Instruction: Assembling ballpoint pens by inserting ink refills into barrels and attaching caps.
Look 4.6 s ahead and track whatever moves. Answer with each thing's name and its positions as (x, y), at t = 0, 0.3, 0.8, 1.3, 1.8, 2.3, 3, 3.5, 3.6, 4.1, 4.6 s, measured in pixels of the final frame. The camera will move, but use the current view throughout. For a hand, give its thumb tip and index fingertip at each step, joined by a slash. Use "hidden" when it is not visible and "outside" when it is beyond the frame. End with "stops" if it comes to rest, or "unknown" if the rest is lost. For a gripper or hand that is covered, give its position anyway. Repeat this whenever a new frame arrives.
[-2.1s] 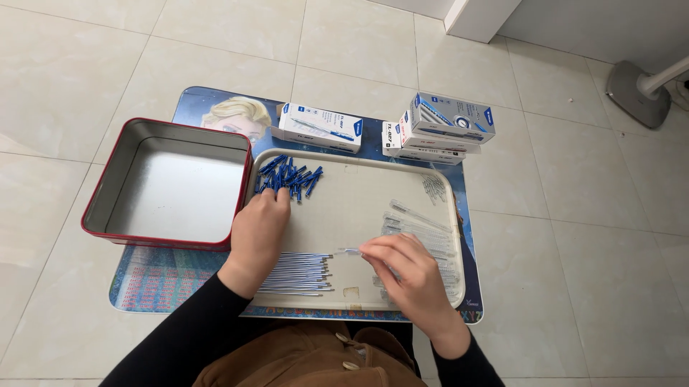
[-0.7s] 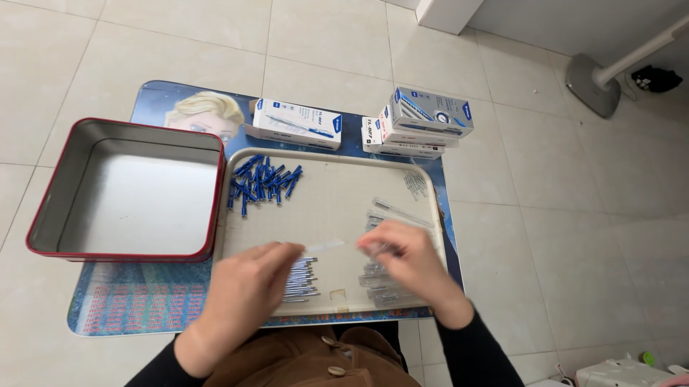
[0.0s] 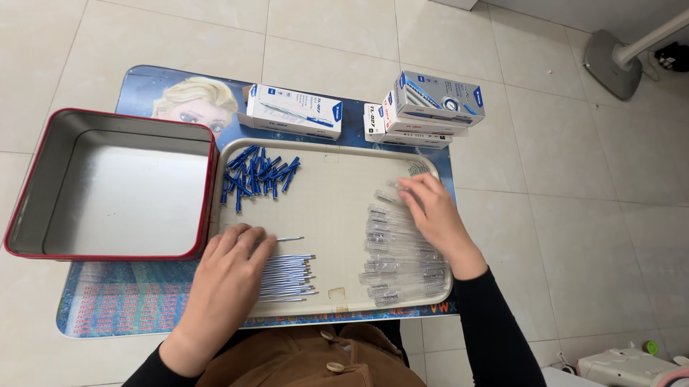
blue and white ink refill: (269, 240) (268, 238) (265, 241) hidden hidden hidden hidden hidden hidden hidden (278, 264)
left hand: (261, 262)/(270, 236) (268, 266)/(282, 242) (291, 272)/(285, 234) (282, 270)/(281, 243) (241, 276)/(240, 257) (236, 273)/(241, 256) (240, 272)/(242, 258) (255, 279)/(261, 264) (253, 278)/(261, 263) (252, 271)/(259, 254) (261, 272)/(258, 265)
right hand: (402, 195)/(397, 182) (396, 215)/(385, 199) (395, 227)/(386, 197) (415, 251)/(395, 208) (349, 286)/(332, 262) (421, 240)/(411, 228) (478, 225)/(442, 222) (480, 223)/(447, 223) (483, 224)/(448, 226) (474, 220)/(441, 224) (439, 208)/(440, 203)

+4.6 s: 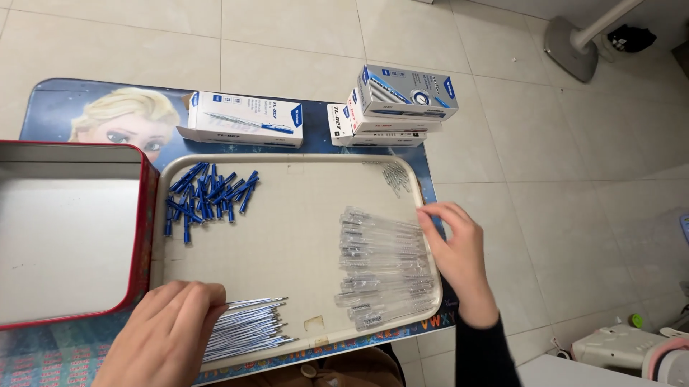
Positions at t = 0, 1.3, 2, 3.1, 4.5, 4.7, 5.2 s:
clear pen barrel: (379, 218) (379, 218) (379, 218) (371, 217) (370, 309) (355, 301) (349, 302)
blue and white ink refill: (245, 304) (285, 311) (294, 313) (273, 314) hidden hidden hidden
small metal spring: hidden (336, 291) (320, 304) (304, 307) hidden hidden hidden
left hand: (225, 318)/(221, 310) (271, 335)/(274, 307) (276, 343)/(287, 309) (255, 338)/(263, 311) (217, 218)/(218, 204) (223, 197)/(222, 195) (248, 328)/(258, 314)
right hand: (420, 219)/(420, 213) (349, 291)/(342, 285) (328, 312)/(322, 304) (372, 226)/(367, 216) (366, 312)/(353, 294) (355, 307)/(341, 294) (347, 306)/(333, 296)

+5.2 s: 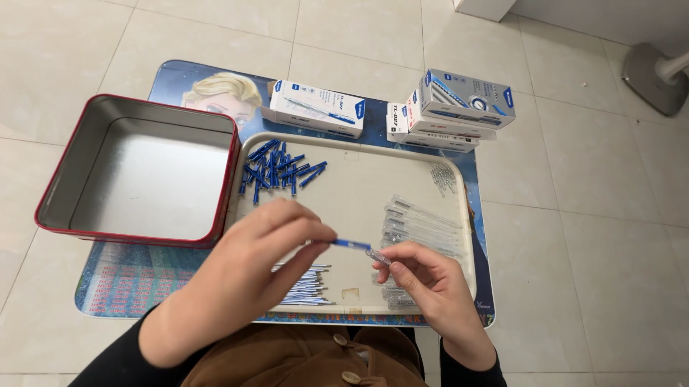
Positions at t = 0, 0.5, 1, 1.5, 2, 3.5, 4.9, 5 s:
clear pen barrel: (392, 264) (385, 271) (383, 271) (384, 273) (378, 274) (198, 181) (214, 179) (214, 179)
blue pen cap: (350, 244) (352, 257) (365, 257) (369, 262) (367, 264) (182, 203) (200, 204) (200, 204)
left hand: (320, 250)/(330, 240) (314, 265)/(335, 250) (342, 267)/(353, 252) (347, 275)/(356, 236) (348, 275)/(360, 263) (177, 219)/(162, 223) (289, 256)/(300, 243) (309, 257)/(304, 254)
right hand: (389, 268)/(378, 259) (383, 275)/(369, 265) (382, 277)/(366, 265) (383, 274)/(372, 268) (380, 279)/(366, 266) (455, 206)/(456, 198) (465, 205)/(463, 185) (464, 228)/(455, 216)

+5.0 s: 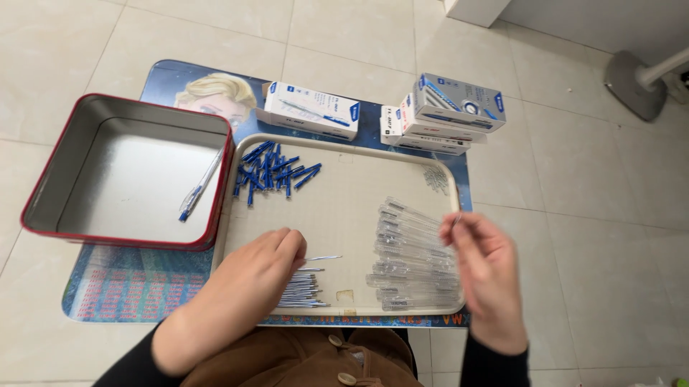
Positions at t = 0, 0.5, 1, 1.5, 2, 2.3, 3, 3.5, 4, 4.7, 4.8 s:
blue and white ink refill: (306, 259) (355, 336) (357, 330) (346, 316) (329, 300) (328, 297) (324, 264) (342, 264) hidden hidden hidden
clear pen barrel: (416, 214) (416, 214) (416, 214) (416, 214) (416, 214) (413, 212) (399, 262) (389, 270) (409, 262) (386, 263) (384, 262)
small metal spring: (456, 219) (406, 276) (402, 278) (374, 297) (355, 282) (354, 278) (348, 261) hidden hidden hidden hidden
left hand: (299, 264)/(295, 261) (357, 345)/(378, 321) (354, 342)/(376, 318) (345, 326)/(357, 315) (327, 312)/(343, 304) (326, 308)/(340, 299) (306, 282)/(322, 258) (361, 315)/(372, 245) (289, 188)/(288, 191) (306, 269)/(311, 264) (302, 268)/(310, 264)
right hand: (455, 233)/(447, 220) (401, 283)/(395, 286) (397, 286)/(393, 288) (363, 311)/(364, 304) (416, 218)/(411, 213) (420, 215)/(417, 213) (407, 269)/(408, 259) (384, 281)/(385, 263) (394, 266)/(394, 249) (383, 273)/(378, 254) (383, 272)/(378, 254)

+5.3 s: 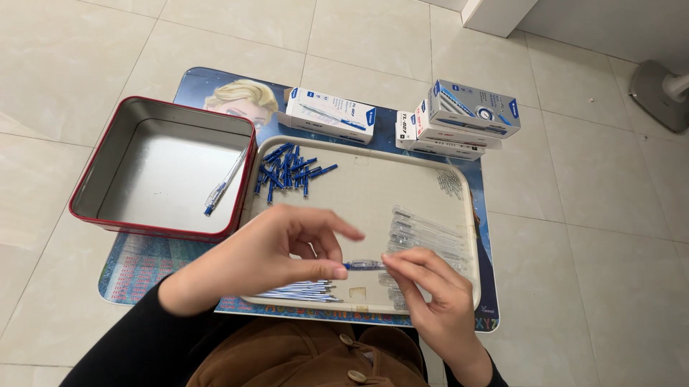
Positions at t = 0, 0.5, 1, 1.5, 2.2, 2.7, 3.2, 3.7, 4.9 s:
clear pen barrel: (385, 266) (385, 273) (216, 157) (224, 176) (230, 175) stops
blue pen cap: (355, 266) (361, 272) (194, 177) (207, 200) (217, 203) stops
blue and white ink refill: hidden hidden hidden hidden (306, 268) (304, 260) (312, 260) (323, 268) (348, 247)
small metal spring: hidden hidden hidden hidden hidden hidden hidden (458, 192) (399, 270)
left hand: (345, 278)/(361, 246) (350, 293)/(368, 261) (181, 203)/(173, 197) (196, 213)/(195, 211) (292, 266)/(296, 261) (296, 258)/(292, 259) (303, 264)/(297, 261) (315, 270)/(308, 269) (348, 263)/(377, 230)
right hand: (392, 276)/(383, 259) (398, 285)/(379, 269) (431, 265)/(458, 219) (457, 241)/(458, 220) (456, 225)/(450, 217) (450, 197)/(453, 195) (454, 197)/(455, 197) (457, 199)/(458, 189) (399, 277)/(409, 268)

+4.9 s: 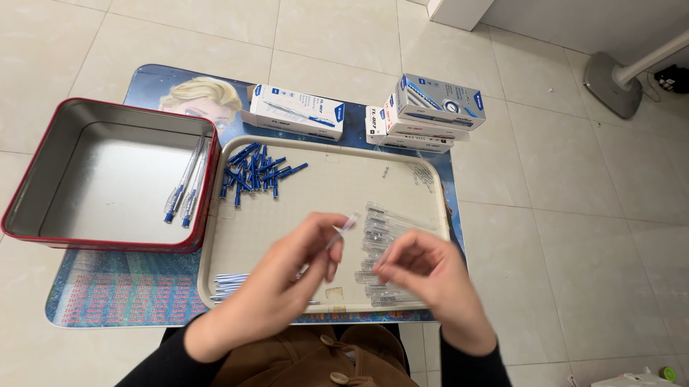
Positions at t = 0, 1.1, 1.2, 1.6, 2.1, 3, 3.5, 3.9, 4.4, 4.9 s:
blue and white ink refill: (323, 248) (319, 277) (319, 279) (312, 278) (295, 278) (329, 303) (340, 289) (340, 290) (337, 286) (310, 276)
small metal spring: (378, 268) (364, 276) (365, 275) (363, 268) (345, 259) (356, 268) (369, 270) (368, 272) (363, 281) (338, 269)
left hand: (324, 265)/(353, 229) (357, 282)/(355, 286) (359, 281)/(354, 290) (359, 281)/(357, 279) (337, 271)/(337, 256) (343, 280)/(352, 264) (338, 307)/(365, 278) (337, 307)/(365, 276) (335, 297)/(352, 286) (319, 285)/(328, 275)
right hand: (378, 274)/(387, 265) (368, 295)/(367, 279) (368, 293)/(370, 276) (375, 281)/(369, 265) (426, 209)/(425, 198) (358, 276)/(351, 270) (380, 269)/(373, 265) (375, 273)/(370, 269) (358, 305)/(354, 277) (406, 218)/(405, 215)

